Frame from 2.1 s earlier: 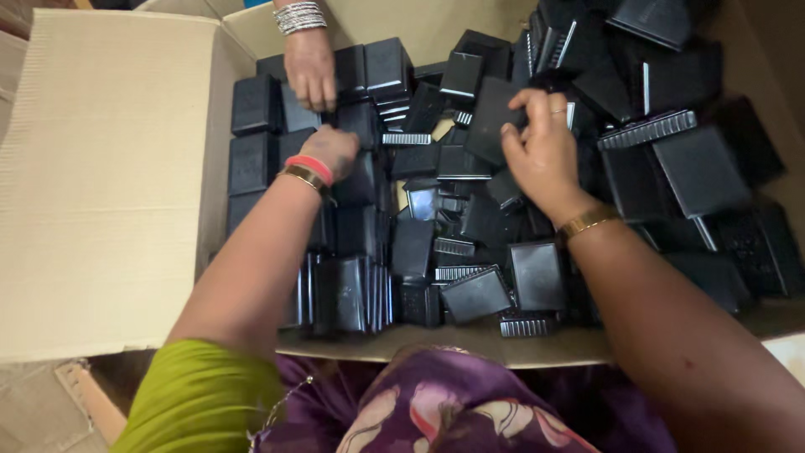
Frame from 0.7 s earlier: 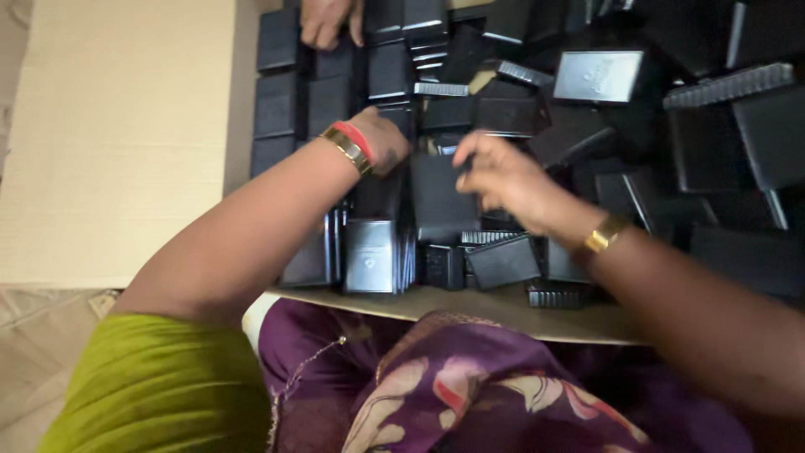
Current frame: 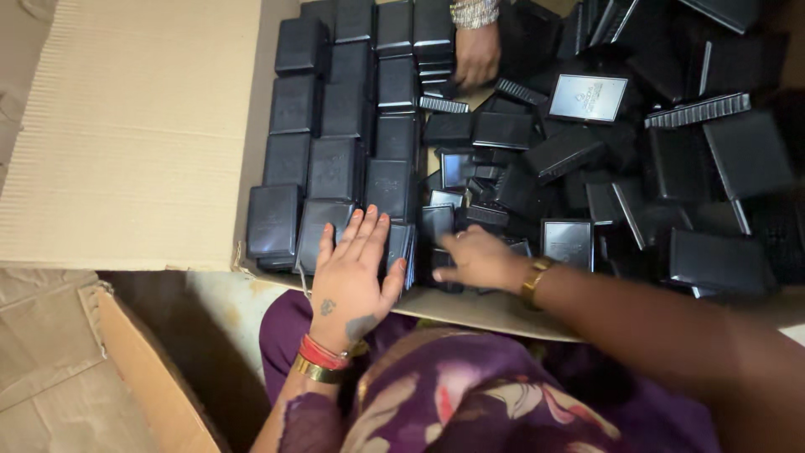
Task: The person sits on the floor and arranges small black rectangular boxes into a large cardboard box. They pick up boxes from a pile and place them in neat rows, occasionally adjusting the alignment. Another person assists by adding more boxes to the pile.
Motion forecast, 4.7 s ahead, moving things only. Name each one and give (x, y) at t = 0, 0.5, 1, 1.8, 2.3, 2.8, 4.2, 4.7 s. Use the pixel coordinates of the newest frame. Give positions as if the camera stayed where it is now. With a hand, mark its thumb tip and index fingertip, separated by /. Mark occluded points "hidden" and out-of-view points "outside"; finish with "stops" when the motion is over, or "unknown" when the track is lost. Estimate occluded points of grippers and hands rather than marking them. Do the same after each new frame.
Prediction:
black embossed box: hidden (449, 142) (414, 190) (386, 166) stops
left hand: (398, 261)/(381, 214) (403, 262)/(383, 218) (401, 259)/(379, 213) (414, 229)/(406, 189) (417, 229)/(406, 209) (420, 228)/(408, 205) (421, 225)/(411, 207) (431, 223)/(405, 165)
right hand: (438, 274)/(443, 242) (484, 132)/(480, 118) (417, 154)/(402, 145) (441, 166)/(418, 179) (467, 167)/(466, 147) (448, 211)/(440, 187) (449, 143)/(461, 92) (439, 137)/(440, 150)

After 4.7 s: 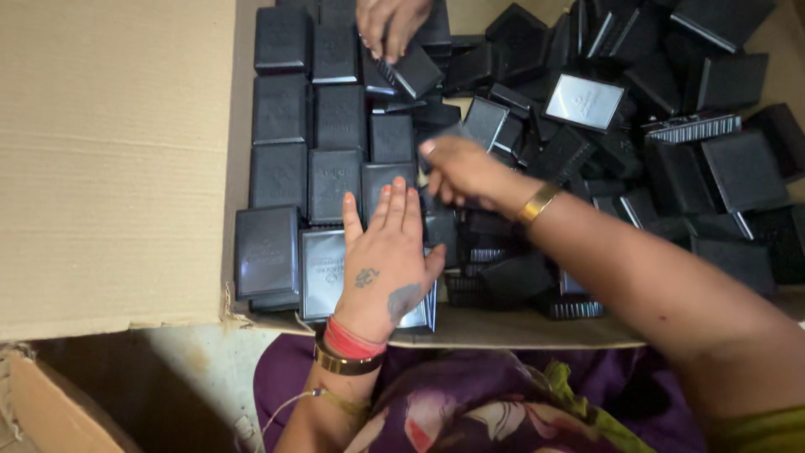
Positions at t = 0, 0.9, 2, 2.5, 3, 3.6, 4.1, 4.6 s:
glossy black box: hidden (427, 117) (379, 61) hidden hidden hidden hidden hidden
black embossed box: (585, 101) (585, 101) (585, 101) (370, 79) (401, 71) (284, 170) (274, 177) (274, 177)
left hand: (439, 248)/(407, 186) (459, 252)/(412, 161) (458, 244)/(420, 173) (477, 252)/(417, 147) (482, 248)/(416, 140) (390, 277)/(324, 231) (414, 237)/(331, 167) (400, 268)/(333, 200)
right hand: (429, 150)/(426, 163) (429, 124)/(458, 65) (513, 173)/(510, 160) (417, 85)/(422, 86) (448, 83)/(455, 78) (321, 167)/(321, 151) (461, 163)/(430, 174) (456, 153)/(458, 135)

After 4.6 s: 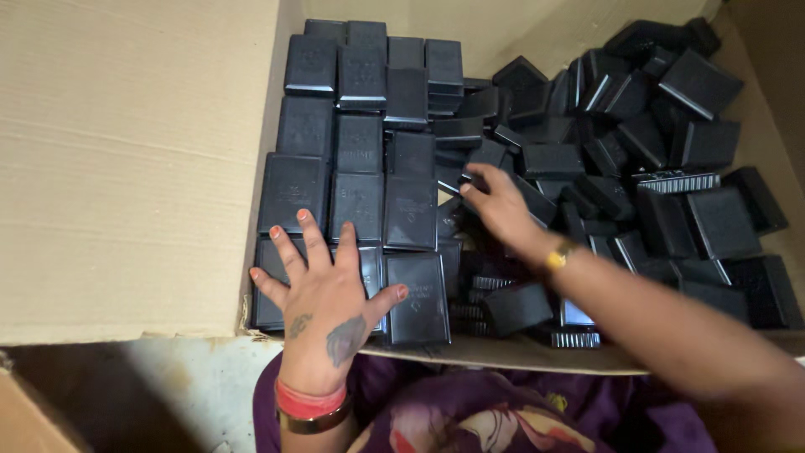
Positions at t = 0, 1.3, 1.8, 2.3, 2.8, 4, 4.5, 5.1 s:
black box with lettering: hidden hidden hidden hidden hidden (504, 228) (425, 210) (402, 225)
left hand: (407, 293)/(344, 221) (403, 294)/(343, 205) (402, 292)/(343, 218) (400, 292)/(343, 221) (389, 298)/(331, 227) (390, 295)/(328, 230) (391, 295)/(331, 228) (395, 296)/(372, 218)
right hand: (461, 185)/(462, 168) (372, 210)/(365, 184) (410, 173)/(423, 139) (486, 189)/(492, 191) (473, 221)/(480, 189) (509, 220)/(533, 180) (438, 181)/(425, 176) (401, 235)/(427, 174)

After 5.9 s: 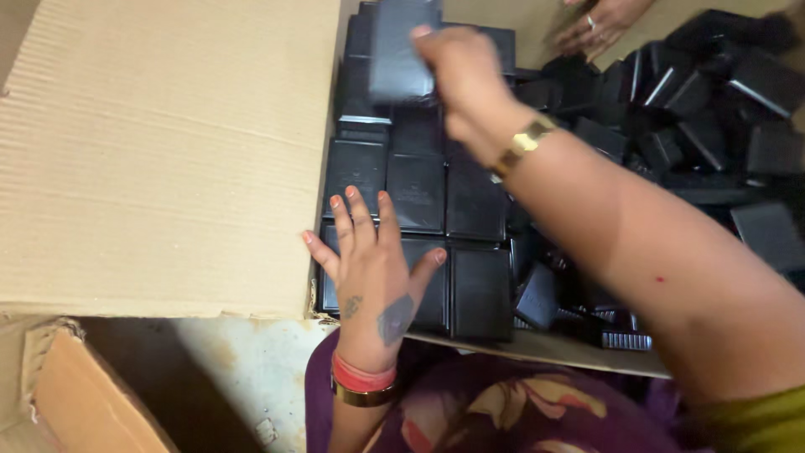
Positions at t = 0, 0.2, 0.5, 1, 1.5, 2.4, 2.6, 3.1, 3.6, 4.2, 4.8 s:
black box with lettering: (405, 50) (431, 105) (416, 123) (419, 116) stops
black rectangular box: hidden hidden hidden hidden (547, 134) (477, 132) stops
left hand: (440, 254)/(377, 195) (443, 252)/(379, 195) (441, 253)/(377, 195) (442, 257)/(376, 194) (438, 255)/(373, 196) (492, 297)/(456, 191) (490, 314)/(470, 214) (473, 316)/(454, 219) (550, 288)/(526, 187) (495, 245)/(450, 206) (470, 244)/(471, 200)
right hand: (412, 42)/(419, 48) (439, 87)/(462, 54) (372, 86)/(370, 53) (535, 206)/(530, 194) (556, 120)/(550, 91) (503, 140)/(446, 158) (523, 166)/(476, 182) (512, 193)/(489, 201) (505, 272)/(499, 248) (499, 321)/(485, 306) (492, 324)/(464, 279)

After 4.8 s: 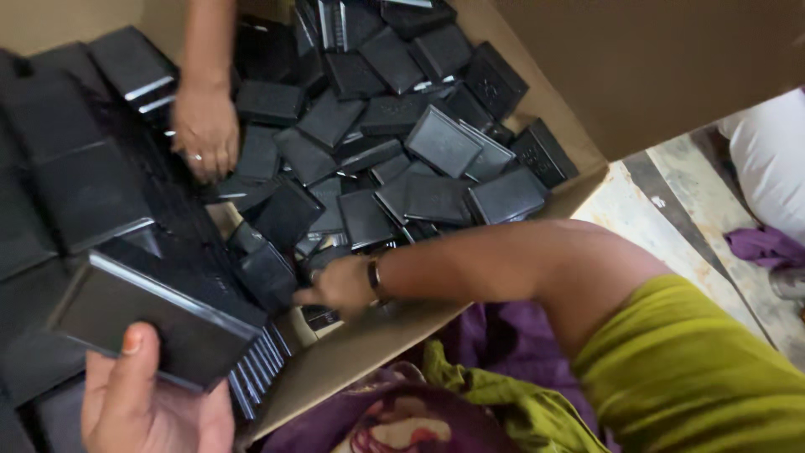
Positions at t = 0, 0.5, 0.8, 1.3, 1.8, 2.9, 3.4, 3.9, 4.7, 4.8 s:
bunch of black boxes: (161, 312) (187, 322) (79, 342) (47, 355) (41, 352) (50, 337) (65, 329) (90, 326) (121, 318) (140, 316)
left hand: (126, 344)/(128, 279) (160, 346)/(97, 284) (11, 391)/outside outside/(37, 347) outside/(46, 345) outside/(45, 341) (2, 396)/(57, 332) (37, 365)/(91, 320) (88, 341)/(117, 293) (107, 336)/(107, 280)
right hand: (338, 320)/(290, 296) (226, 251)/(204, 178) (293, 281)/(300, 271) (302, 281)/(283, 269) (353, 315)/(340, 295) (301, 290)/(277, 251) (302, 315)/(285, 294) (336, 294)/(323, 272) (271, 266)/(256, 257) (243, 222)/(218, 236)

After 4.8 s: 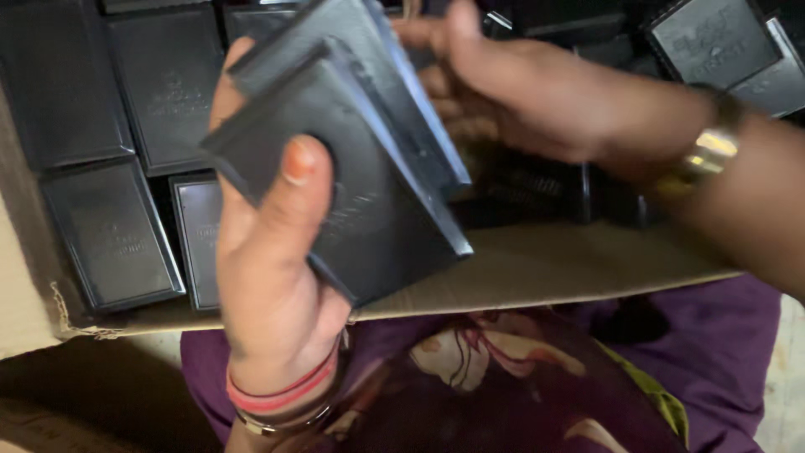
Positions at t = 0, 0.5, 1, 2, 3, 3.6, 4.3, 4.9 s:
bunch of black boxes: (342, 151) (460, 137) (417, 189) (408, 205) (408, 205) hidden hidden hidden
black embossed box: hidden hidden hidden hidden hidden hidden (491, 83) (406, 219)
left hand: (294, 159)/(282, 77) (304, 211)/(252, 85) (431, 222)/(413, 160) (383, 229)/(382, 230) (401, 263)/(384, 240) (426, 271)/(408, 152) (445, 283)/(383, 110) (401, 271)/(372, 161)
right hand: (444, 63)/(381, 69) (463, 175)/(458, 58) (437, 226)/(435, 208) (464, 235)/(461, 218) (491, 157)/(491, 144) (412, 216)/(424, 137) (528, 99)/(523, 73) (455, 214)/(455, 184)

